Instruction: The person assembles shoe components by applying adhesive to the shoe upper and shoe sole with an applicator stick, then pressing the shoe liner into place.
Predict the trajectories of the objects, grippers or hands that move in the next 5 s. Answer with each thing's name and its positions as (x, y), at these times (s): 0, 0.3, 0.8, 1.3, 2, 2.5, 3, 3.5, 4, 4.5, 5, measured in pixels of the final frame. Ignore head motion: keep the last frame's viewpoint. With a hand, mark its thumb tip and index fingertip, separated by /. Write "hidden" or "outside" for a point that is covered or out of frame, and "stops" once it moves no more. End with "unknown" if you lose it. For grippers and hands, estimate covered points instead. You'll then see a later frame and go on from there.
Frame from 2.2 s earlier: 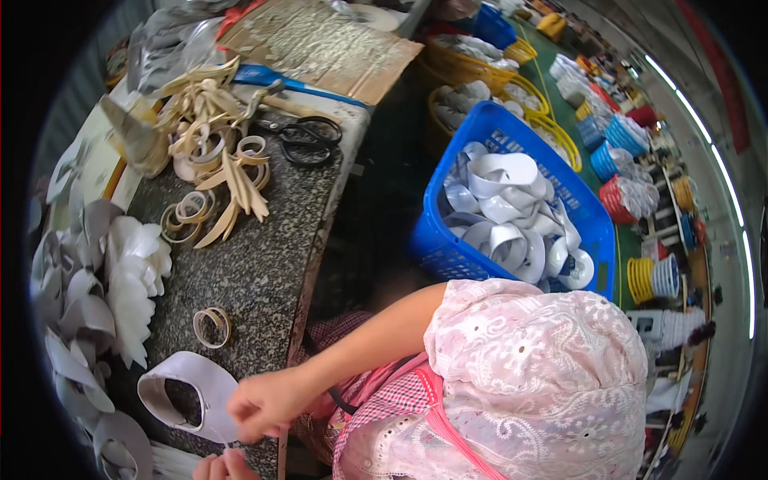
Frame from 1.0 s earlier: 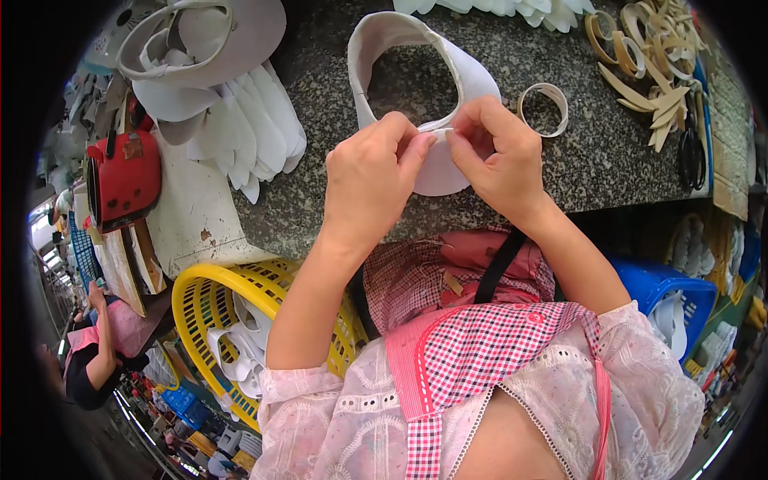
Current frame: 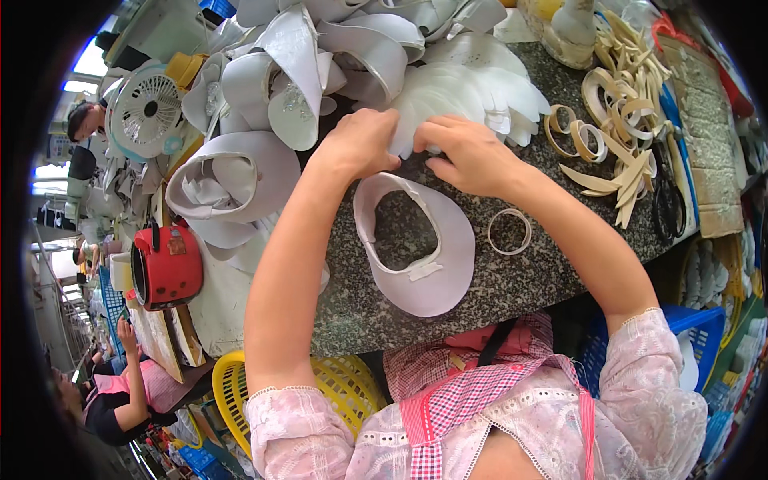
white shoe upper with rhinestone bow: (420, 254) (420, 254) (420, 254) (420, 254) (420, 254) (420, 254) (420, 254) (426, 263) (436, 257) (427, 250) (429, 287)
white crescent toe liner: (406, 126) (371, 90) (432, 269) (426, 291) (422, 286) (436, 278) (424, 293) (437, 283) (442, 295) (438, 296) hidden
thin tape roll: (509, 232) (509, 232) (509, 232) (509, 232) (509, 232) (529, 203) stops
left hand: (393, 156)/(379, 138) (357, 86)/(355, 82) (389, 296)/(383, 277) (401, 297)/(375, 273) (395, 287)/(376, 270) (437, 330)/(439, 290) (343, 272)/(348, 251) (387, 219)/(371, 199) (404, 290)/(412, 272) (386, 195)/(374, 178) (395, 369)/(370, 291)
right hand: (433, 161)/(426, 148) (423, 168)/(407, 152) (474, 220)/(463, 210) (464, 268)/(463, 247) (461, 272)/(459, 252) (482, 250)/(482, 234) (490, 234)/(483, 199) (434, 271)/(421, 235) (442, 297)/(421, 292) (441, 302)/(402, 306) (476, 314)/(456, 279)

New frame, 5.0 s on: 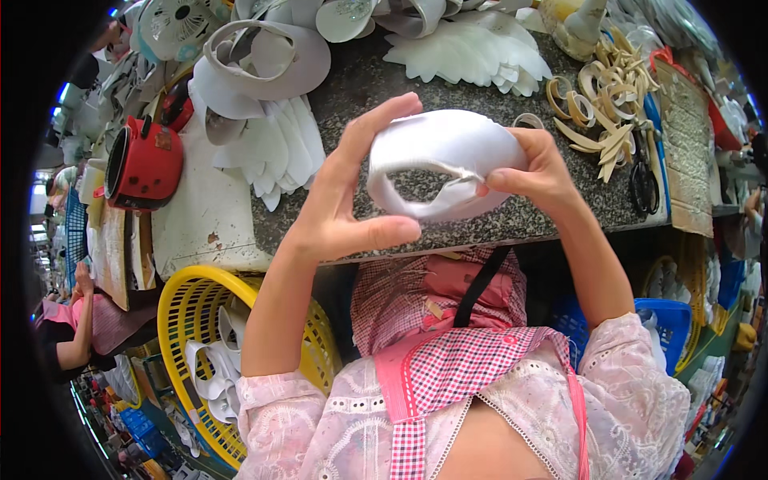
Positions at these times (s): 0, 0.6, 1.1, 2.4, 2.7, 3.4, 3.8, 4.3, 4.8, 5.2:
white shoe upper with rhinestone bow: (444, 158) (461, 187) (450, 174) (451, 158) (451, 158) (458, 138) (458, 140) (469, 130) (486, 256) (426, 158)
left hand: (413, 203)/(412, 108) (439, 240)/(430, 177) (448, 203)/(444, 156) (435, 130)/(438, 137) (446, 127)/(441, 135) (442, 175)/(444, 164) (457, 188)/(444, 182) (455, 173)/(453, 134) (471, 295)/(505, 268) (385, 113)/(371, 75)
right hand: (491, 179)/(471, 156) (497, 214)/(492, 189) (471, 203)/(460, 165) (455, 182)/(461, 135) (450, 177)/(456, 125) (473, 162)/(474, 116) unknown

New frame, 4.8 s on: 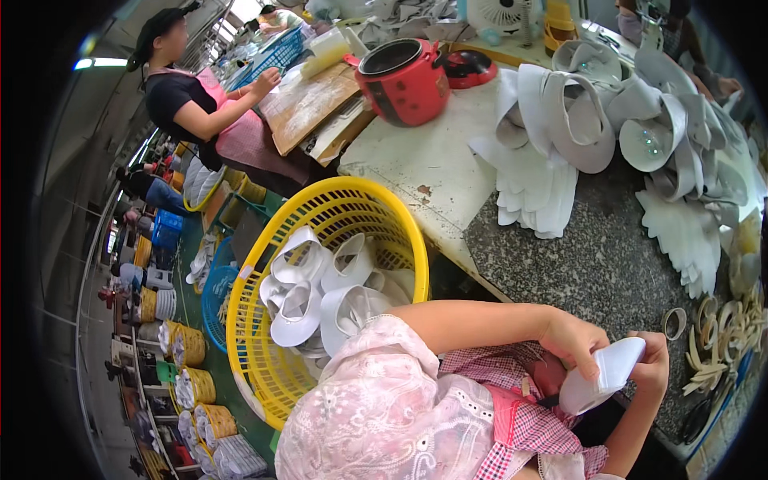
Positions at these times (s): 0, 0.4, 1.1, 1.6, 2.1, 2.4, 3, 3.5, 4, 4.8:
white shoe upper with rhinestone bow: (602, 373) (620, 281) (643, 232) (666, 253) (667, 235) (659, 253) (594, 291) (627, 262) (622, 245) (622, 245)
left hand: (588, 388)/(606, 389) (614, 229)/(628, 199) (603, 237)/(612, 189) (635, 263)/(627, 248) (621, 176)/(624, 191) (631, 198)/(631, 213) (570, 313)/(572, 300) (510, 185)/(507, 172) (535, 198)/(529, 194) (516, 205)/(518, 196)
right hand: (626, 370)/(625, 356) (647, 285)/(664, 267) (670, 256)/(656, 233) (670, 251)/(660, 238) (682, 291)/(681, 265) (661, 300)/(664, 283) (574, 357)/(583, 327) (606, 291)/(624, 267) (543, 241)/(563, 202) (547, 216)/(554, 188)

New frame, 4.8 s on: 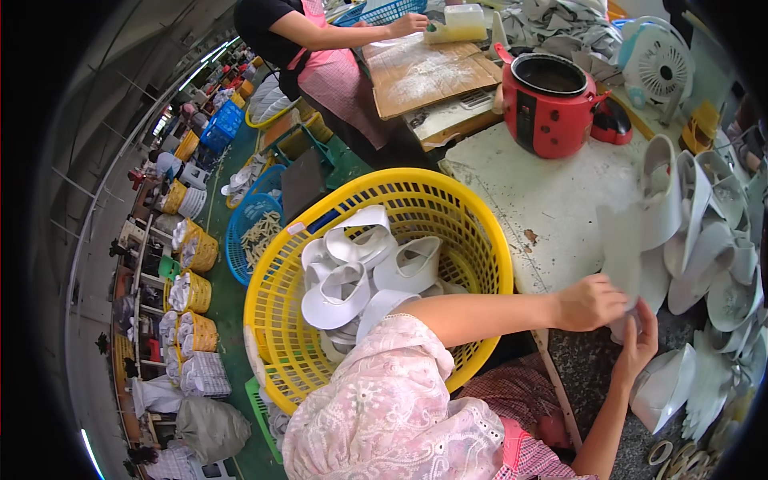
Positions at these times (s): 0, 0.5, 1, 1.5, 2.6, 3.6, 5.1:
long white heel liner: hidden hidden hidden hidden (619, 256) (540, 73) (538, 76)
nested stack of white shoe uppers: (696, 246) (696, 246) (703, 211) (692, 241) stops
left hand: (611, 310)/(618, 305) (615, 275)/(618, 269) (608, 282)/(617, 273) (593, 287)/(599, 283) (619, 241)/(616, 243) (533, 60)/(531, 60) (512, 80)/(512, 86)
right hand: (621, 321)/(640, 300) (620, 248)/(624, 220) (695, 236)/(697, 215) (624, 236)/(631, 215) (609, 302)/(616, 282) (600, 332)/(611, 311) (612, 365)/(616, 349)

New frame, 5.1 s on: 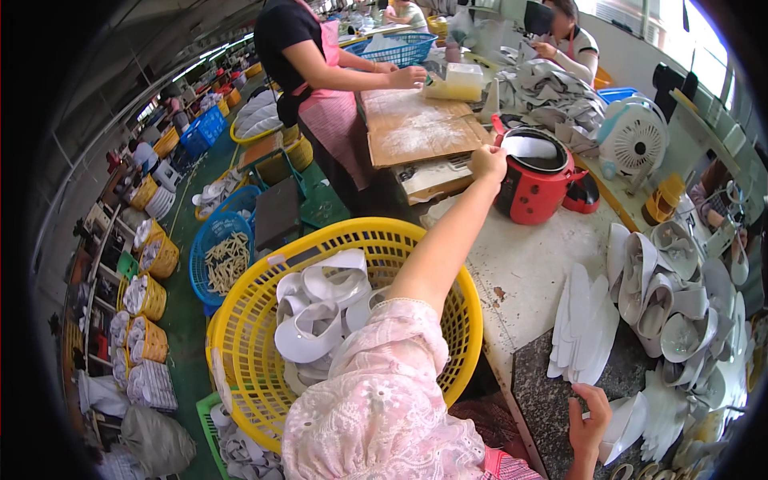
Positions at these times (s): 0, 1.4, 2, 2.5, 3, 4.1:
white shoe upper with rhinestone bow: (624, 426) (619, 402) (617, 412) (617, 412) (617, 412) (601, 437)
long white heel liner: (528, 148) (538, 168) (592, 468) (597, 457) (609, 471) (612, 477)
left hand: (504, 149)/(503, 153) (530, 171)/(539, 176) (592, 471)/(593, 470) (591, 461)/(597, 459) (627, 423)/(646, 387) (579, 451)/(589, 439)
right hand: (574, 403)/(578, 389) (592, 424)/(614, 418) (567, 477)/(616, 439) (575, 465)/(604, 444) (604, 477)/(604, 469) (599, 479)/(603, 475)

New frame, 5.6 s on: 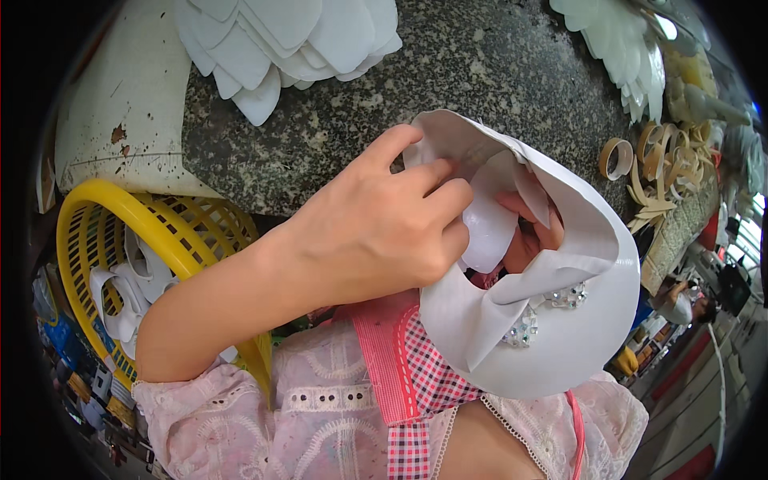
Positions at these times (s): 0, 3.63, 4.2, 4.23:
white shoe upper with rhinestone bow: (534, 258) (502, 189) (536, 168) (527, 145)
left hand: (431, 234)/(429, 225) (402, 176)/(440, 157) (481, 255)/(508, 252) (460, 242)/(491, 233)
right hand: (523, 223)/(521, 181) (512, 222)/(512, 180) (502, 205)/(494, 160) (503, 210)/(504, 174)

